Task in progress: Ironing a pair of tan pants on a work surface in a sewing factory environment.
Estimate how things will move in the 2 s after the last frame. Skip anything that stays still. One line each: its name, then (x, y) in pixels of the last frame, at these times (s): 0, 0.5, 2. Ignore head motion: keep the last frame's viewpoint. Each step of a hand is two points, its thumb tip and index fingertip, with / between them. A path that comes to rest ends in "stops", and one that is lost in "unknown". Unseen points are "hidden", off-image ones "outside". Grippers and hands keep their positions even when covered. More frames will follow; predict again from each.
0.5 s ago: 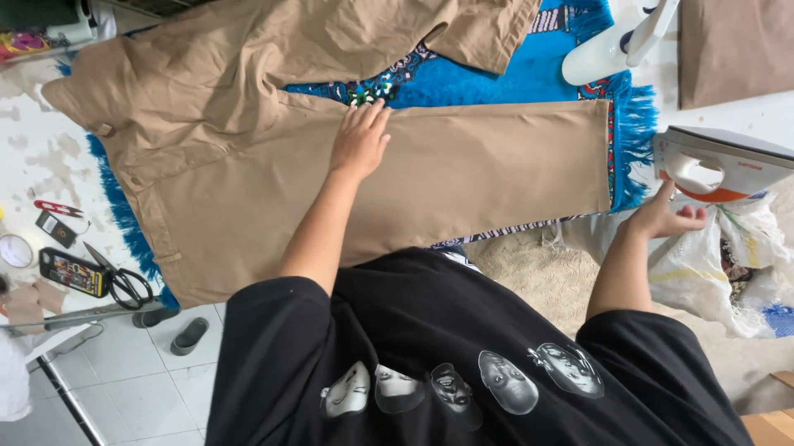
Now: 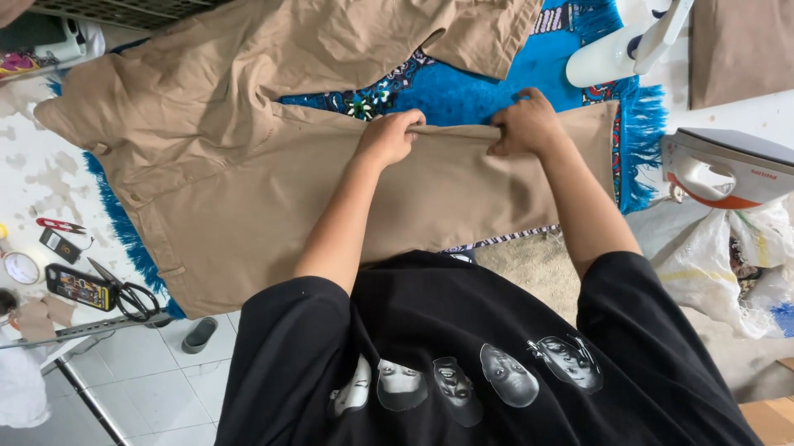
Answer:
left hand: (415, 136)/(421, 127) (412, 130)/(398, 121) (233, 290)/(214, 323)
right hand: (493, 151)/(498, 129) (576, 141)/(592, 115) (556, 148)/(585, 128)

